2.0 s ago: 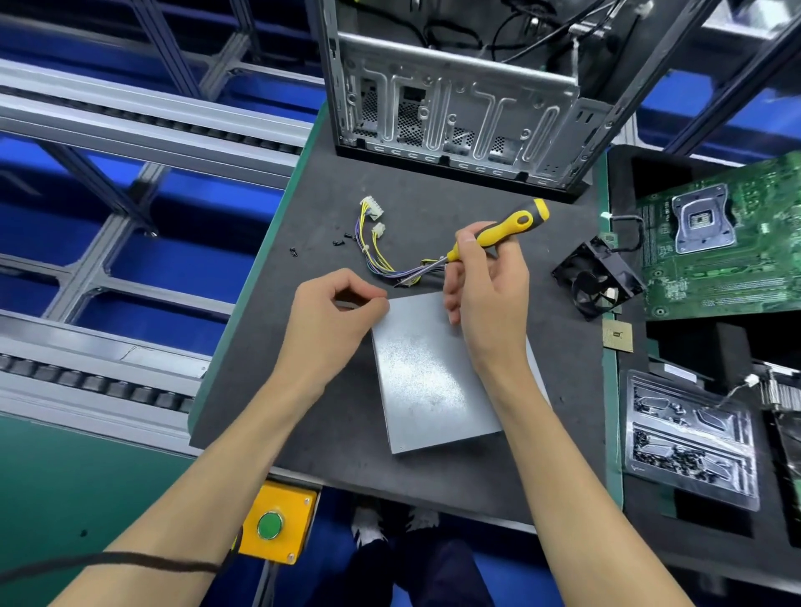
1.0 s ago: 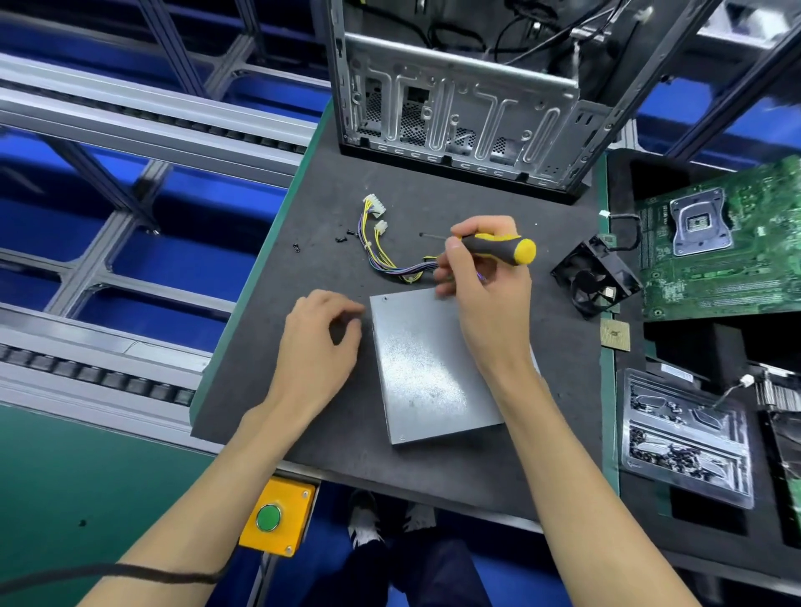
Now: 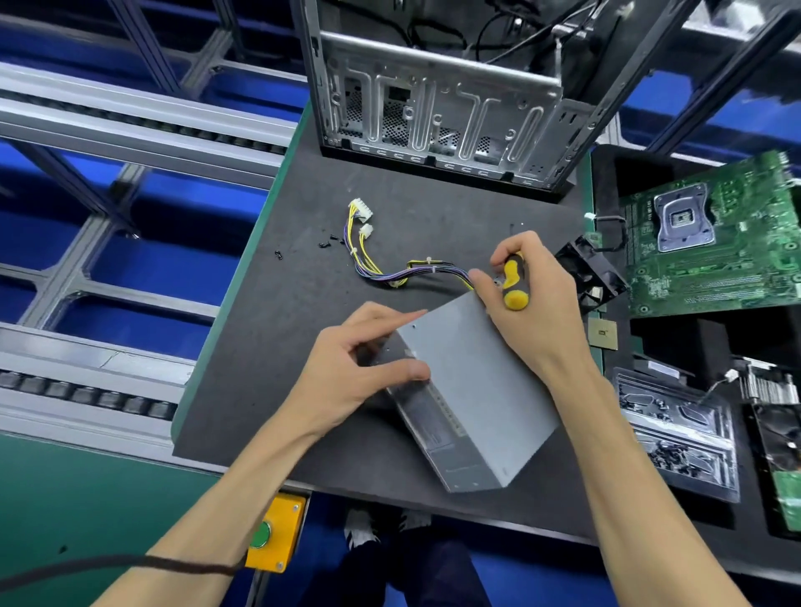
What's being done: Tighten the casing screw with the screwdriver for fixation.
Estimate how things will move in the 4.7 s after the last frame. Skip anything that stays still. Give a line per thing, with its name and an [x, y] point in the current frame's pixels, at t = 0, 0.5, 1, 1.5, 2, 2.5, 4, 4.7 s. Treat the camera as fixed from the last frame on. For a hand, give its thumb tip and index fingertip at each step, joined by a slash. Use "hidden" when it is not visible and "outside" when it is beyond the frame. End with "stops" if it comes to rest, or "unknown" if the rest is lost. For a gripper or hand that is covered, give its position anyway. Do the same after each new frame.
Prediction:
yellow and gray screwdriver: [514, 278] [503, 260] [460, 260] [462, 256] [406, 297] [368, 333] [471, 276] [443, 268]
gray metal power supply with cables: [466, 388] [468, 379] [451, 371] [451, 366] [431, 384] [421, 388] [466, 339] [474, 334]
left hand: [426, 372]/[425, 316] [476, 321]/[455, 274] [413, 288]/[421, 283] [393, 281]/[413, 303] [346, 326]/[375, 324] [321, 344]/[353, 346] [405, 400]/[398, 341] [424, 405]/[428, 336]
right hand: [473, 273]/[497, 267] [469, 246]/[469, 258] [413, 286]/[434, 260] [422, 279]/[436, 260] [355, 344]/[386, 293] [332, 358]/[351, 328] [461, 279]/[457, 270] [406, 269]/[429, 258]

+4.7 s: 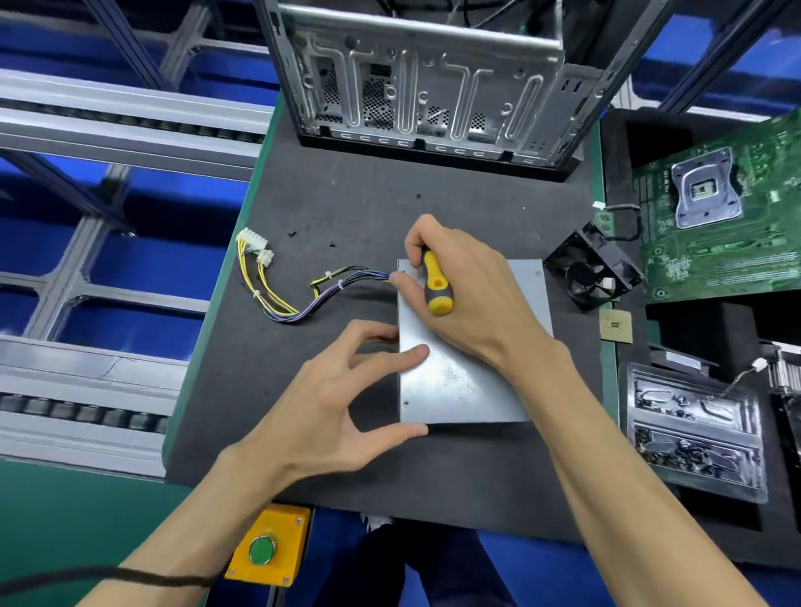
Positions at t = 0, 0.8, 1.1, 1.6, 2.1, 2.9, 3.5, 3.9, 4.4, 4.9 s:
yellow and gray screwdriver: [434, 273] [433, 266] [521, 254] [566, 307] [558, 333] [549, 347] [556, 353] [531, 374] [531, 352] [504, 338]
small casing screw: hidden [324, 355] [327, 353] hidden hidden [412, 369] [418, 375] [416, 449] [413, 433] [396, 420]
left hand: [421, 425]/[422, 349] [358, 393]/[354, 320] [323, 361]/[327, 346] [348, 346]/[348, 345] [380, 368]/[389, 349] [402, 368]/[410, 357] [403, 378]/[410, 369] [389, 401]/[403, 372] [427, 447]/[426, 320] [415, 422]/[421, 322]
right hand: [394, 276]/[418, 263] [392, 271]/[419, 256] [494, 226]/[498, 223] [548, 273]/[528, 308] [540, 302]/[522, 333] [523, 321]/[519, 352] [521, 321]/[520, 355] [473, 344]/[480, 383] [492, 331]/[494, 366] [463, 314]/[473, 356]

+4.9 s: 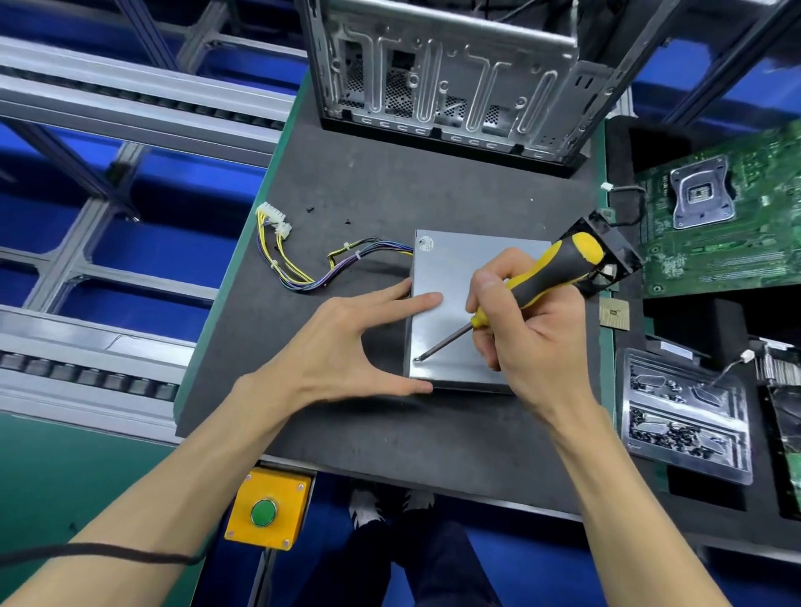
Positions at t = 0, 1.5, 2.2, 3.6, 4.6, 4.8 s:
yellow and gray screwdriver: [519, 292] [423, 282] [438, 280] [440, 289] [452, 291] [478, 261]
left hand: [425, 384]/[435, 290] [437, 382]/[444, 317] [493, 231]/[456, 306] [474, 304]/[486, 236] [453, 289]/[494, 263] [413, 283]/[441, 252]
right hand: [482, 268]/[489, 309] [377, 292]/[436, 332] [409, 312]/[429, 339] [405, 345]/[419, 355] [407, 340]/[449, 352] [418, 324]/[443, 337]

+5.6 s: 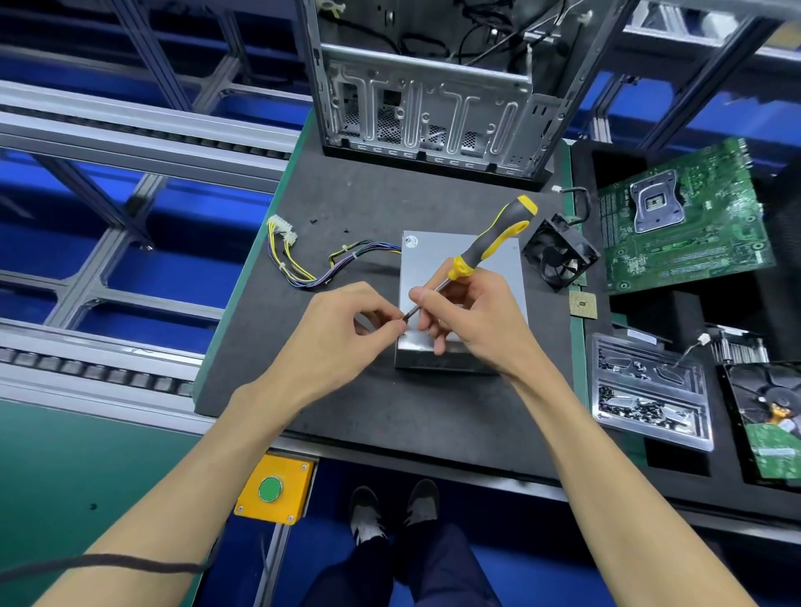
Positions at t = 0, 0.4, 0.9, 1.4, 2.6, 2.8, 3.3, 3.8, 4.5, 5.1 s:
yellow and gray screwdriver: [479, 250] [487, 255] [478, 257] [458, 265] [450, 269] [443, 264] [465, 249] [458, 230] [460, 212] [496, 224]
small casing screw: [405, 318] [405, 313] [407, 317] [401, 335] hidden hidden hidden hidden hidden hidden
left hand: [398, 325]/[405, 325] [398, 318]/[407, 313] [405, 326]/[408, 319] [396, 343]/[406, 320] [398, 340]/[405, 331] [400, 339]/[405, 330] [402, 343]/[409, 326] [408, 309]/[410, 304] [396, 334]/[410, 317] [387, 308]/[395, 305]
right hand: [413, 291]/[425, 307] [416, 289]/[428, 303] [410, 292]/[422, 304] [402, 302]/[414, 313] [388, 308]/[421, 326] [389, 304]/[426, 322] [402, 284]/[431, 302] [396, 266]/[418, 286] [439, 252]/[433, 273] [450, 253]/[440, 249]

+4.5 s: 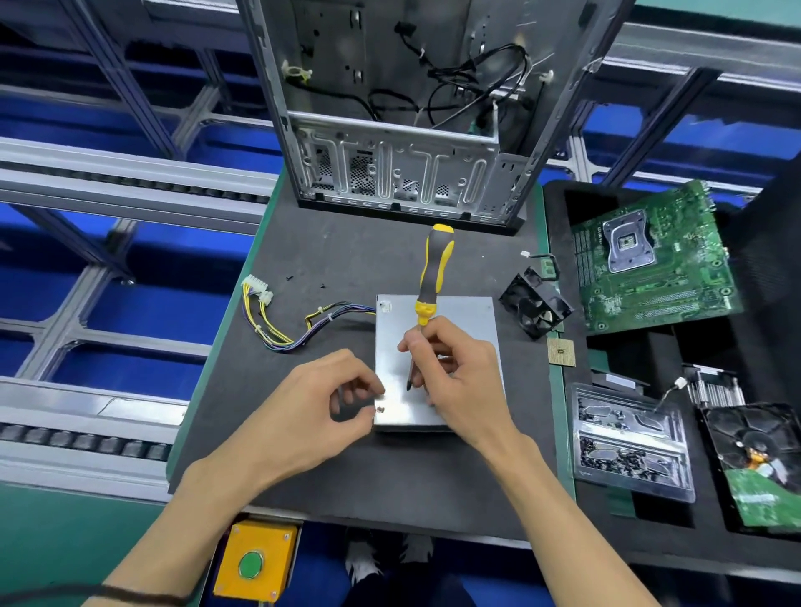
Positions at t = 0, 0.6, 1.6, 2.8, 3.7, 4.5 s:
yellow and gray screwdriver: [429, 290] [466, 300] [428, 320] [409, 300] [387, 272] [396, 270]
left hand: [372, 411]/[384, 396] [361, 383]/[368, 384] [401, 320]/[394, 296] [413, 345]/[392, 307] [402, 316]/[384, 311] [422, 431]/[411, 358]
right hand: [409, 332]/[405, 352] [422, 330]/[411, 327] [394, 302]/[401, 301] [383, 277]/[413, 298] [389, 257]/[397, 280] [400, 258]/[413, 280]

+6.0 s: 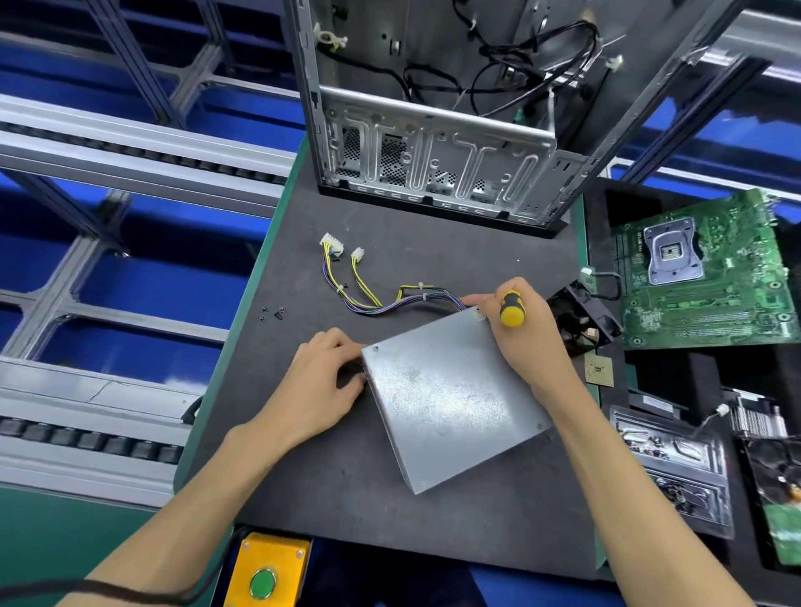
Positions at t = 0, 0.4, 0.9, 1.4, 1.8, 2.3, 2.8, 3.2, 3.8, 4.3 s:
yellow and gray screwdriver: [512, 308] [530, 328] [518, 336] [545, 310] [508, 306] [453, 297] [467, 282] [483, 289] [423, 330] [422, 327]
left hand: [362, 373]/[379, 357] [356, 373]/[360, 360] [348, 349]/[353, 348] [380, 347]/[402, 334] [367, 343]/[371, 340] [360, 342]/[361, 341] [357, 337]/[356, 341] [356, 310]/[362, 308] [374, 312]/[379, 310] [382, 315]/[385, 315]
right hand: [487, 304]/[500, 310] [499, 309]/[525, 328] [490, 312]/[523, 329] [526, 273]/[497, 303] [491, 264]/[471, 321] [422, 274]/[443, 318] [441, 277]/[440, 317] [457, 264]/[447, 312] [409, 299]/[428, 310] [413, 299]/[435, 312]

